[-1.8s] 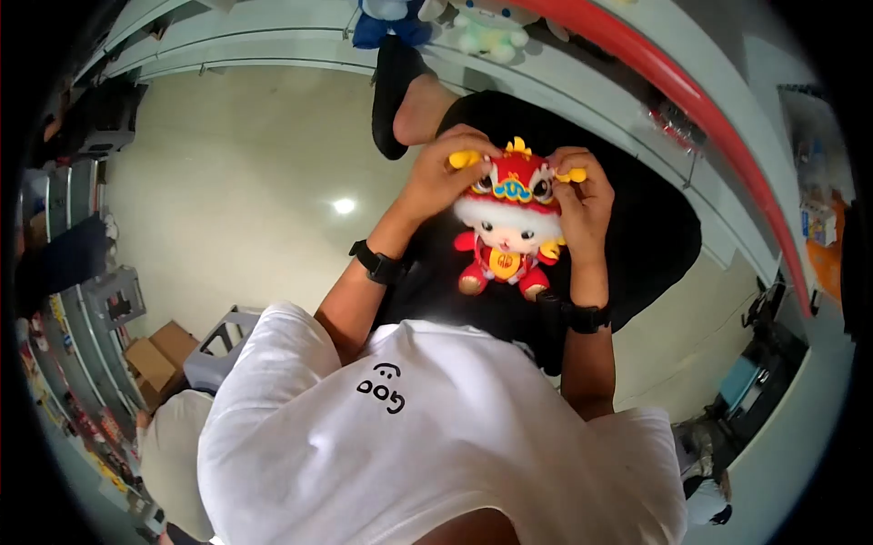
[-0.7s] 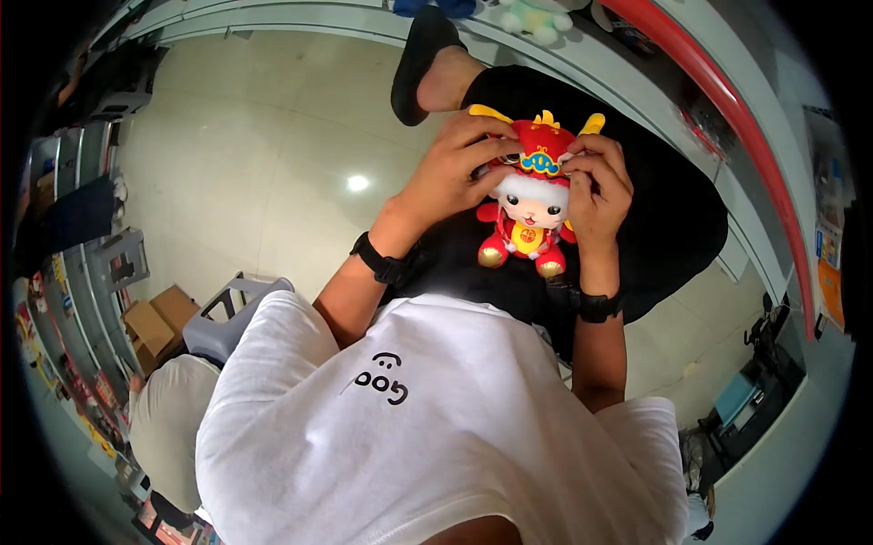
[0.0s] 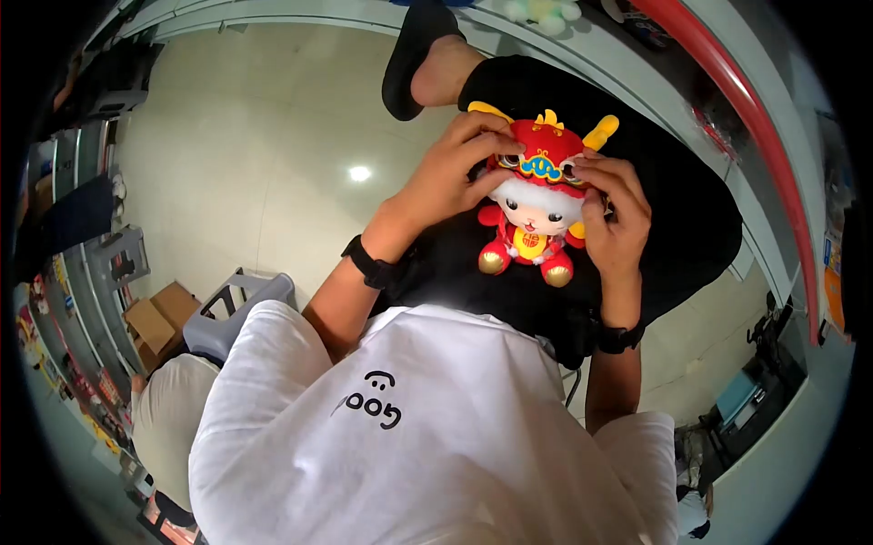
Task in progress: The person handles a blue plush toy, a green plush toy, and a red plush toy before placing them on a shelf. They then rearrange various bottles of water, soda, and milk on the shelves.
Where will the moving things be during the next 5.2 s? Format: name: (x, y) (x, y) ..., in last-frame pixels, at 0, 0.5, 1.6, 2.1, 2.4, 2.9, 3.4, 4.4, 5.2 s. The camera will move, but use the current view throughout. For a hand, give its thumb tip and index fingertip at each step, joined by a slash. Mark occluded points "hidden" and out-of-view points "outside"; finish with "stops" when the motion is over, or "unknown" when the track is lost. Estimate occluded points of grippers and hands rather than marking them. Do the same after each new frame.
red dragon-hat plush doll: (536, 200) (539, 198) (539, 194) (538, 198) (538, 195) (535, 195) (536, 196) (536, 196) (526, 294)
left hand: (507, 171)/(521, 148) (509, 169)/(530, 134) (490, 128)/(479, 86) (489, 127)/(486, 106) (496, 122)/(499, 109) (486, 134)/(490, 129) (483, 135)/(486, 130) (492, 133)/(491, 132) (460, 216)/(455, 160)
right hand: (595, 188)/(582, 170) (610, 171)/(608, 142) (621, 162)/(631, 139) (616, 156)/(610, 142) (609, 154)/(605, 141) (601, 152)/(604, 140) (600, 162)/(604, 153) (597, 152)/(600, 144) (610, 317)/(634, 231)

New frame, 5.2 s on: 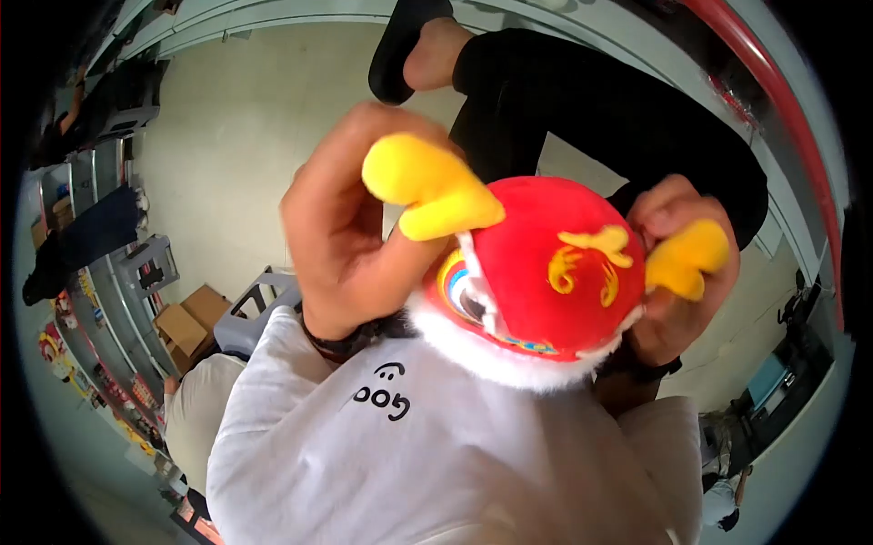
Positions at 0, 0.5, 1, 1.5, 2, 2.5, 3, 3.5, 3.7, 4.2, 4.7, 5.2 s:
red dragon-hat plush doll: (532, 286) (515, 245) (511, 251) (505, 261) (507, 307) (511, 291) (507, 295) (522, 297) (523, 281) (532, 228) (519, 230) (520, 231)
left hand: (454, 205)/(444, 145) (483, 144)/(488, 128) (463, 142)/(469, 130) (452, 142)/(461, 149) (454, 209)/(465, 202) (490, 184)/(502, 170) (514, 187)/(501, 185) (540, 192)/(532, 184) (518, 154)/(504, 100) (482, 131)/(491, 82) (469, 151)/(519, 113) (473, 151)/(511, 112)
right hand: (629, 307)/(652, 210) (612, 173)/(609, 126) (618, 185)/(617, 147) (624, 181)/(636, 130) (627, 221)/(623, 154) (595, 205)/(588, 177) (601, 198)/(592, 170) (610, 213)/(600, 175) (650, 204)/(644, 143) (597, 171)/(596, 122) (587, 174)/(576, 126) (583, 171)/(567, 133)

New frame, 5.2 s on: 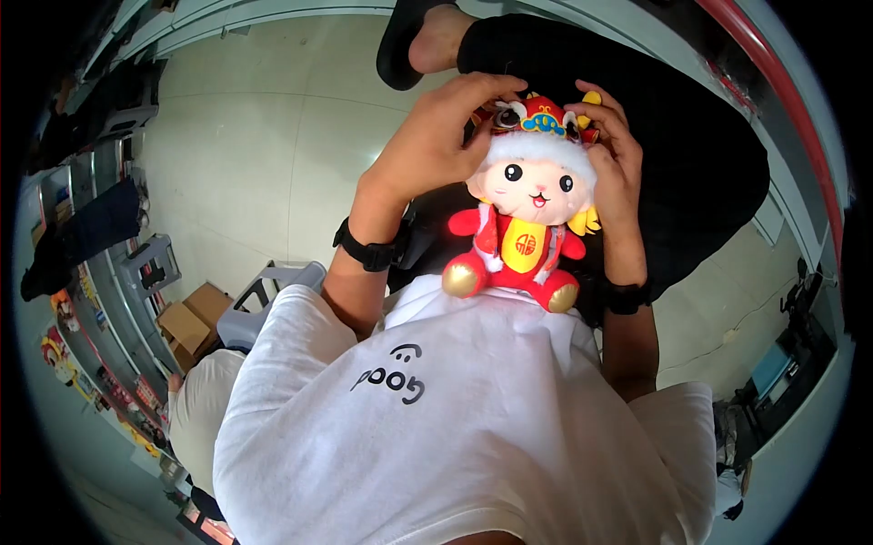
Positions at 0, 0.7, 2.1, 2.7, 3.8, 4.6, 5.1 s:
red dragon-hat plush doll: (532, 202) (532, 192) (541, 233) (511, 225) (532, 195) (518, 137) (523, 140)
left hand: (483, 123)/(520, 85) (495, 127)/(527, 73) (510, 224)/(530, 130) (474, 112)/(492, 118) (516, 119)/(522, 111) (488, 175)/(472, 174) (490, 176)/(502, 159)
right hand: (590, 144)/(573, 107) (581, 137)/(571, 90) (651, 171)/(632, 131) (587, 173)/(569, 117) (576, 137)/(585, 97) (548, 173)/(570, 137) (563, 151)/(565, 136)

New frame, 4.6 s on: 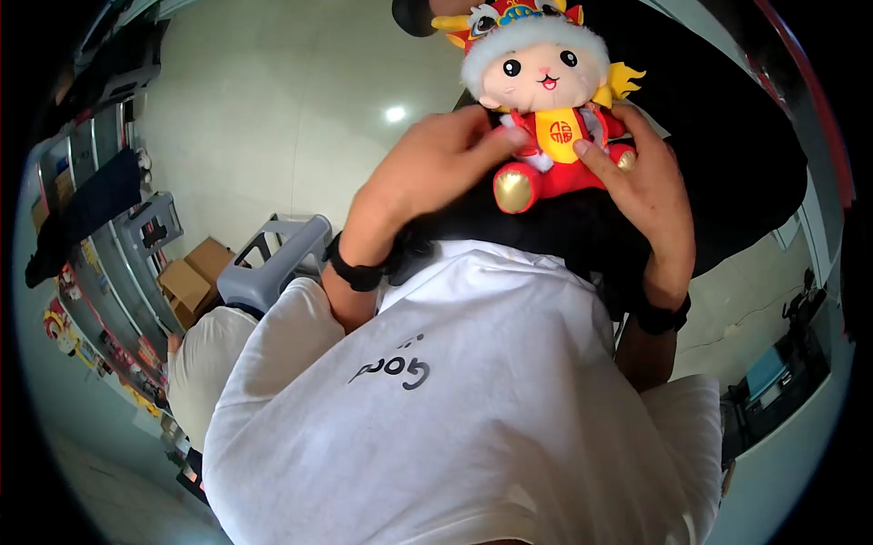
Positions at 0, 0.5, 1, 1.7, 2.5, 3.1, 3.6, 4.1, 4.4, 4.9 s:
red dragon-hat plush doll: (550, 98) (554, 102) (555, 108) (575, 213) (509, 91) (556, 112) (562, 120) (566, 124) (569, 121) (542, 114)
left hand: (514, 135)/(494, 133) (516, 137)/(528, 120) (487, 124)/(475, 130) (436, 140)/(429, 160) (503, 125)/(496, 128) (545, 171)/(562, 145) (544, 158)/(555, 147) (531, 167)/(551, 150) (536, 180)/(563, 137) (493, 176)/(524, 127)
right hand: (582, 141)/(607, 105) (599, 119)/(600, 104) (622, 125)/(631, 131) (730, 217)/(706, 219) (580, 122)/(588, 122) (620, 107)/(613, 96) (613, 148)/(615, 134) (610, 144)/(605, 131) (587, 149)/(592, 139) (518, 162)/(572, 130)

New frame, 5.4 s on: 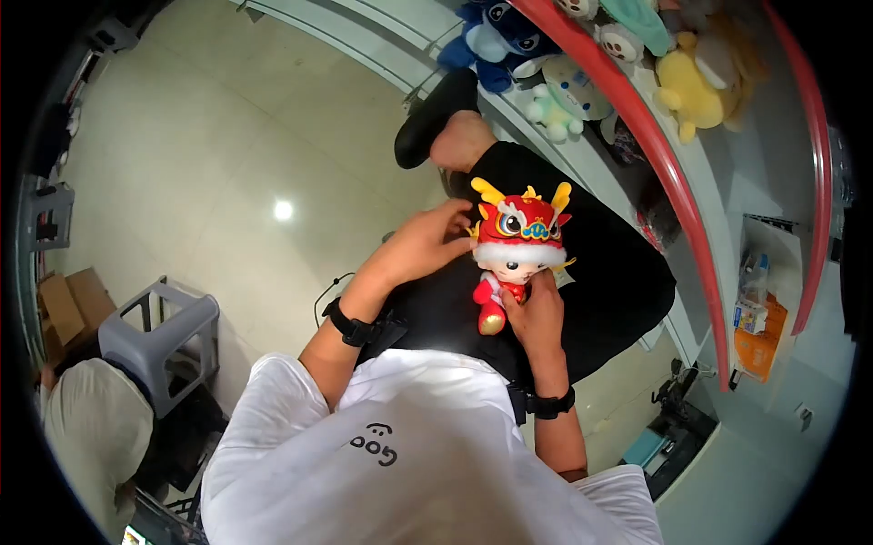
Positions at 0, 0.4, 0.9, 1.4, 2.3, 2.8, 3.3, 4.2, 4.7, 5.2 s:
red dragon-hat plush doll: (516, 259) (590, 239) (594, 216) (617, 196) (608, 187) (584, 149) (585, 151) stops
left hand: (470, 238)/(468, 201) (561, 289)/(587, 200) (602, 188)/(597, 171) (623, 186)/(623, 154) (594, 167)/(595, 162) (589, 159)/(587, 161) (588, 166)/(582, 146) (595, 170)/(586, 153) (596, 165)/(588, 141) (597, 167)/(589, 149)
right hand: (505, 287)/(526, 267) (571, 269)/(584, 249) (606, 203)/(609, 219) (635, 199)/(634, 202) (625, 179)/(628, 183) (597, 139)/(614, 148) (600, 146)/(619, 150) (612, 146)/(628, 143) (596, 148)/(622, 157) (590, 157)/(587, 161)

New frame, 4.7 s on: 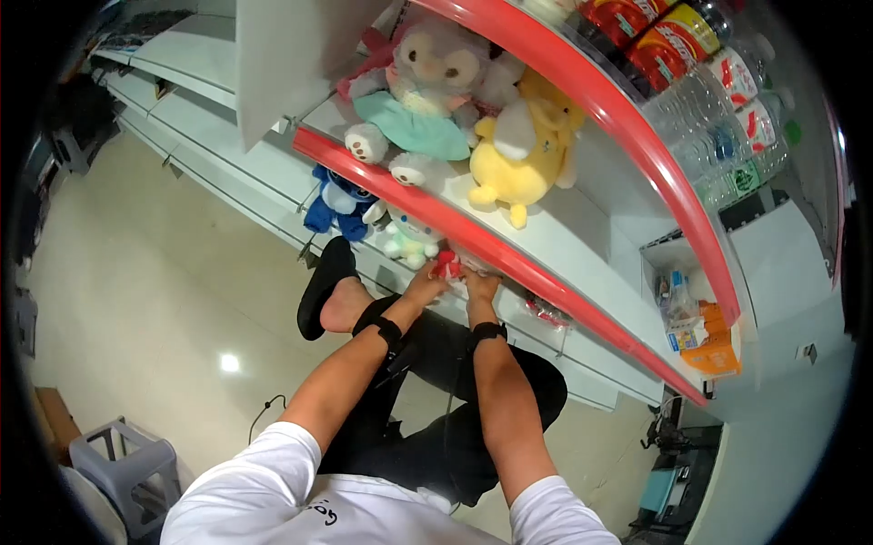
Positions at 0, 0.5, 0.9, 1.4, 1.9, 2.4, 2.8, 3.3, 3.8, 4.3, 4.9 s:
yellow plush with white ears: (527, 147) (527, 147) (527, 147) (527, 147) (527, 147) (520, 152) (531, 161) (628, 362) (567, 419) (541, 329) (508, 299)
left hand: (450, 282)/(443, 260) (452, 283)/(446, 267) (444, 278)/(446, 274) (442, 275)/(446, 274) (441, 274)/(442, 277) (437, 273)/(440, 275) (436, 274)/(439, 276) (434, 277)/(438, 274) (434, 279)/(435, 275) (410, 265)/(413, 264) (398, 258)/(404, 258)
right hand: (459, 261)/(490, 258) (447, 275)/(448, 278) (435, 271)/(447, 273) (467, 253)/(480, 247) (518, 134)/(572, 103) (525, 143)/(545, 121) (573, 164)/(582, 150) (671, 389)/(678, 377) (596, 432)/(603, 429) (561, 344)/(568, 342) (529, 292)/(541, 285)

